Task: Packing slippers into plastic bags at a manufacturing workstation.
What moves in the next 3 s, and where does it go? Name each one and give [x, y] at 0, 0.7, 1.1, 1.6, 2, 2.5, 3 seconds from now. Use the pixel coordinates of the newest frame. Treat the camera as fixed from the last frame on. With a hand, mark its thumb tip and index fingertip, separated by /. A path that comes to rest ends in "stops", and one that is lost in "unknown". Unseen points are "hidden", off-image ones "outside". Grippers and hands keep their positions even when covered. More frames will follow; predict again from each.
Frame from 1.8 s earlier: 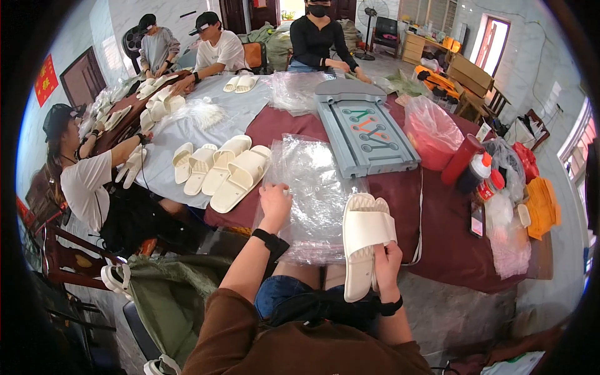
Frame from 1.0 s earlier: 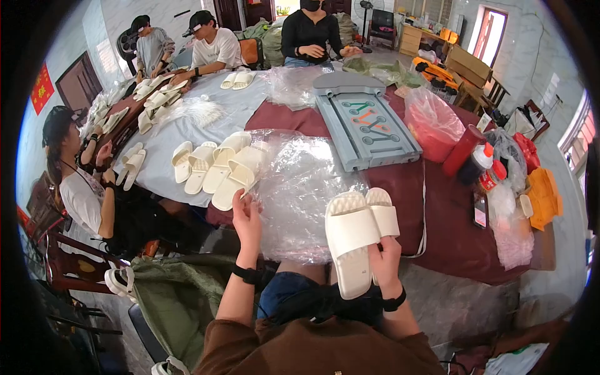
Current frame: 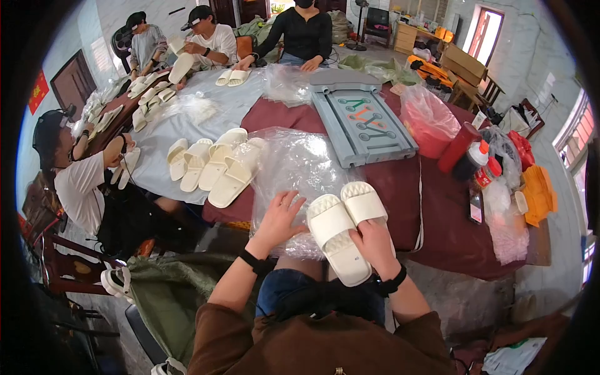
pair of cream slippers: [348, 228] [342, 240] [339, 242] [322, 221] [303, 184] [299, 192] [299, 192]
clear plastic bag: [289, 186] [289, 190] [308, 194] [309, 196] [305, 196] [304, 209] [305, 215]
left hand: [304, 229]/[305, 196] [294, 220]/[298, 207] [308, 224]/[317, 214] [317, 232]/[327, 219] [320, 254]/[335, 245] [264, 240]/[263, 216] [273, 259]/[276, 250]
right hand: [351, 231]/[358, 229] [353, 244]/[361, 242] [341, 240]/[349, 240] [326, 227]/[333, 225] [304, 189]/[314, 186] [342, 260]/[338, 249] [366, 243]/[361, 241]

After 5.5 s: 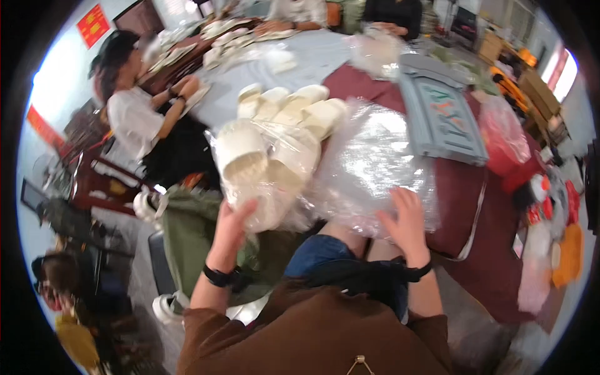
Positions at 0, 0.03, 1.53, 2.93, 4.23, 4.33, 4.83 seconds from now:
pair of cream slippers: [263, 169] [247, 173] hidden hidden hidden hidden hidden
clear plastic bag: [263, 175] [247, 179] hidden hidden hidden hidden hidden
pair of cream slippers: [311, 114] [311, 114] [311, 114] [311, 114] [312, 120] [320, 118] [280, 95]
left hand: [253, 201]/[250, 185] [239, 204]/[236, 187] [228, 198]/[216, 189] [302, 118]/[308, 130] [300, 151]/[291, 140] [306, 145]/[302, 139] [267, 135]/[265, 129]

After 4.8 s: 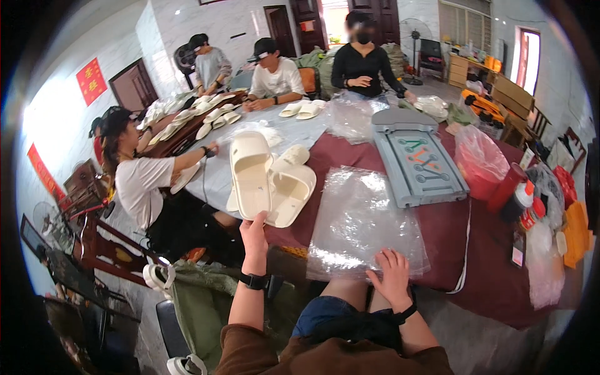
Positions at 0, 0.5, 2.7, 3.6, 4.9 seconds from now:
pair of cream slippers: [270, 183] [341, 201] [410, 271] [369, 288] [390, 289]
clear plastic bag: [363, 223] [377, 254] [341, 219] [339, 217] [333, 220]
left hand: [264, 212]/[262, 206] [324, 240]/[324, 232] [350, 252]/[351, 235] [357, 263]/[363, 243] [352, 254]/[372, 236]
right hand: [370, 272]/[379, 256] [379, 262]/[388, 239] [429, 276]/[425, 266] [385, 291]/[384, 280] [390, 297]/[395, 292]

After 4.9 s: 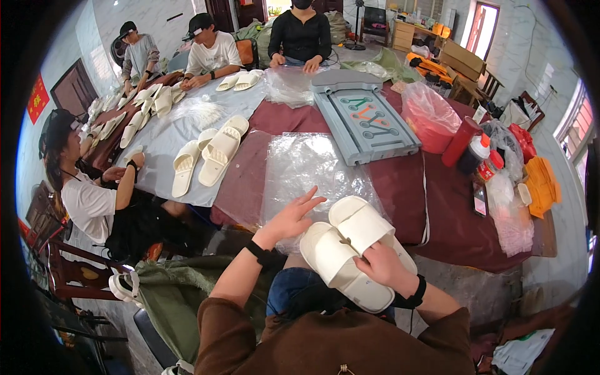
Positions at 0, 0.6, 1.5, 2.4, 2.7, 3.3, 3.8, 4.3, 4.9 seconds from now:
pair of cream slippers: [354, 251] [347, 254] [354, 232] [348, 222] [347, 224] [352, 255] [357, 238] [307, 189] [298, 179]
clear plastic bag: [281, 187] [285, 187] [291, 193] [284, 187] [281, 187] [294, 183] [304, 190] [304, 191] [299, 195]
left hand: [308, 220]/[325, 198] [311, 202]/[329, 198] [306, 181]/[323, 170] [301, 253]/[301, 249] [285, 231]/[285, 211] [314, 219]/[317, 208] [325, 220]/[329, 213] [330, 227]/[333, 220] [262, 235]/[259, 216]
right hand: [355, 260]/[360, 254] [348, 270]/[351, 261] [363, 240]/[364, 228] [349, 222]/[355, 221] [350, 227]/[357, 222] [364, 265]/[362, 249] [355, 240]/[359, 230] [309, 196]/[314, 198] [335, 239]/[332, 229]

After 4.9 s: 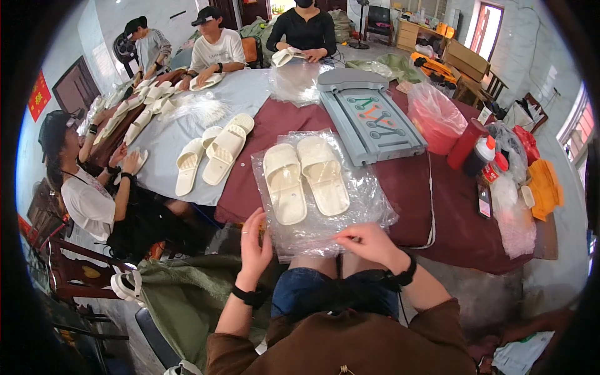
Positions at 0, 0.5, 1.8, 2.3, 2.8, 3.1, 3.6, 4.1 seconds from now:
pair of cream slippers: [305, 178] [305, 178] [308, 191] [308, 192] [314, 196] [320, 183] [270, 205] [161, 283]
clear plastic bag: [307, 195] [313, 194] [306, 198] [307, 197] [314, 194] [318, 185] [271, 207] [163, 288]
left hand: [270, 235]/[268, 215] [280, 241]/[282, 232] [272, 234]/[267, 232] [296, 215]/[293, 208] [293, 226]/[298, 215] [301, 228]/[312, 217] [265, 244]/[263, 229] [167, 303]/[156, 294]
right hand: [344, 239]/[340, 230] [369, 202]/[358, 195] [331, 228]/[333, 214] [331, 227]/[334, 212] [339, 221]/[352, 193] [335, 217]/[346, 196] [344, 215]/[347, 203] [342, 224]/[347, 210]

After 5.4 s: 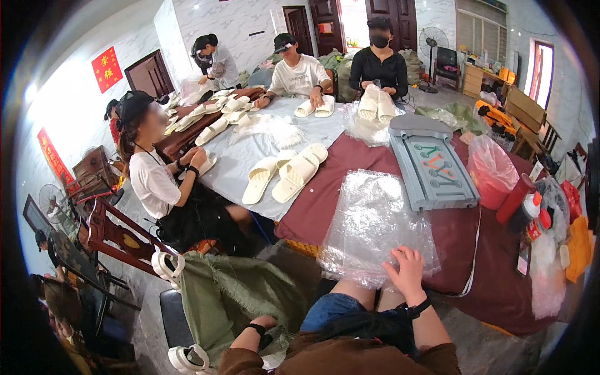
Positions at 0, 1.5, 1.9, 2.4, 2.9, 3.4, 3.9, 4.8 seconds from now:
pair of cream slippers: [298, 172] [296, 161] [295, 127] [397, 228] [403, 237] [391, 232] [387, 234] [392, 231]
left hand: [275, 327]/[271, 327] [279, 178]/[276, 174] [279, 162]/[279, 153] [384, 250]/[382, 244] [369, 272]/[372, 247] [367, 268]/[360, 249] [368, 275]/[367, 256] [365, 276]/[372, 252]
right hand: [385, 265]/[394, 253] [387, 268]/[396, 254] [387, 265]/[397, 248] [407, 240]/[408, 229] [419, 252]/[425, 238] [405, 249]/[410, 232] [377, 239]/[393, 234] [396, 228]/[402, 233]

